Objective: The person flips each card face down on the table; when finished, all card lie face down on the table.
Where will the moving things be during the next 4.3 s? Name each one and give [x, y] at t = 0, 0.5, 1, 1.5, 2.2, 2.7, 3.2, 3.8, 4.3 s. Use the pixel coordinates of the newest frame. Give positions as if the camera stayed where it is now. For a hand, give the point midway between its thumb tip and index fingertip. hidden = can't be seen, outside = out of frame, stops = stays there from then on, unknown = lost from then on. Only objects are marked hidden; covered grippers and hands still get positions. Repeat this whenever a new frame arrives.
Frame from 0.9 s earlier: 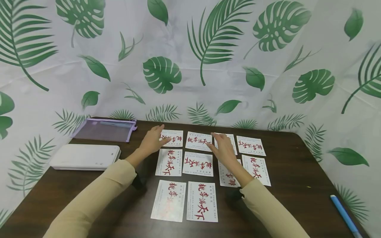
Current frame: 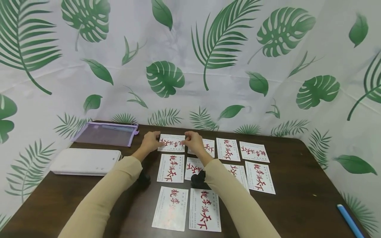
white card with red calligraphy: [171, 143] [172, 143] [172, 143] [173, 142] [173, 128] [172, 127] [170, 130] [166, 141] [165, 142]
left hand: [163, 138] [163, 143] [164, 142] [163, 135] [167, 125] [169, 121] [161, 131] [157, 140] [156, 142]
right hand: [185, 137] [185, 139] [186, 135] [187, 135] [173, 136] [185, 129] [184, 133] [179, 142] [179, 144]

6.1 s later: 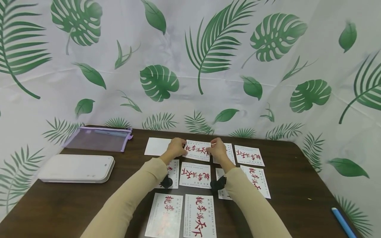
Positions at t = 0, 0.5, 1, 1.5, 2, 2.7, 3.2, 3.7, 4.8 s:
white card with red calligraphy: [197, 150] [196, 149] [194, 148] [191, 139] [192, 136] [192, 136] [191, 147] stops
left hand: [189, 147] [187, 141] [184, 138] [185, 131] [193, 126] [181, 137] [180, 147] [180, 150] [194, 144]
right hand: [211, 146] [211, 141] [209, 142] [194, 141] [198, 136] [206, 138] [204, 148] [204, 151] [220, 143]

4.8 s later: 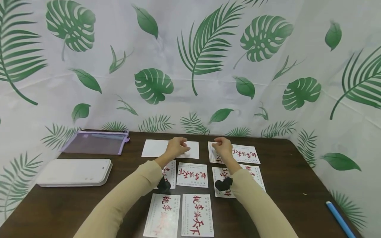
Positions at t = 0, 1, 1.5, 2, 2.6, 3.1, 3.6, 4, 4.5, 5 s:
white card with red calligraphy: [217, 153] [221, 152] [221, 152] [221, 149] [219, 149] [215, 137] [214, 142] [214, 138] [215, 146] [217, 151]
left hand: [190, 144] [213, 154] [212, 154] [213, 147] [208, 138] [207, 132] [212, 127] [204, 138] [206, 145] [207, 153]
right hand: [215, 143] [229, 147] [229, 145] [232, 140] [228, 139] [212, 142] [220, 137] [224, 136] [225, 143] [225, 150]

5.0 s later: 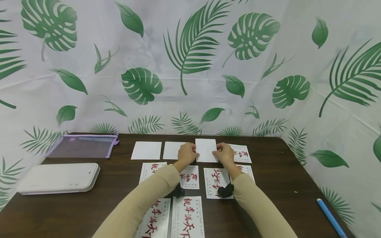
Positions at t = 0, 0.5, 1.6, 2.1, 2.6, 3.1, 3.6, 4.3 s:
white card with red calligraphy: [239, 153] [239, 153] [237, 152] [237, 152] [237, 152] [235, 149] [226, 148] [225, 139]
left hand: [199, 153] [198, 154] [224, 148] [226, 155] [225, 155] [222, 143] [216, 140] [223, 129]
right hand: [217, 149] [217, 149] [248, 148] [247, 148] [250, 146] [247, 142] [240, 142] [230, 138]

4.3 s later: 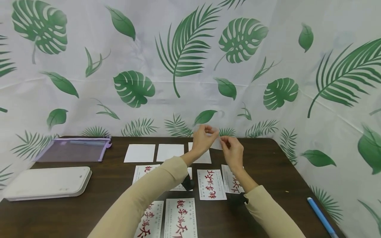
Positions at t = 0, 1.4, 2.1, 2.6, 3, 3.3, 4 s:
white card with red calligraphy: [217, 140] [225, 152] stops
left hand: [215, 130] [215, 157] [216, 149] [175, 156] [145, 165] [140, 168] [139, 170]
right hand: [223, 140] [238, 151] [237, 144] [194, 152] [165, 163] [160, 167] [160, 164]

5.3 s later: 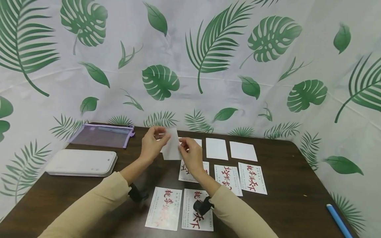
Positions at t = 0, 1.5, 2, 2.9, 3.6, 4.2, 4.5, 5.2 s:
white card with red calligraphy: [170, 144] [159, 169] stops
white card with red calligraphy: [192, 171] [192, 171] [192, 171] [196, 172] [197, 170] [193, 160] [194, 154] [192, 150]
left hand: [169, 133] [151, 167] [158, 161] [185, 166] [185, 162] [182, 149] [184, 146] [192, 141]
right hand: [181, 143] [173, 169] [181, 160] [209, 165] [210, 160] [207, 153] [191, 157] [196, 153]

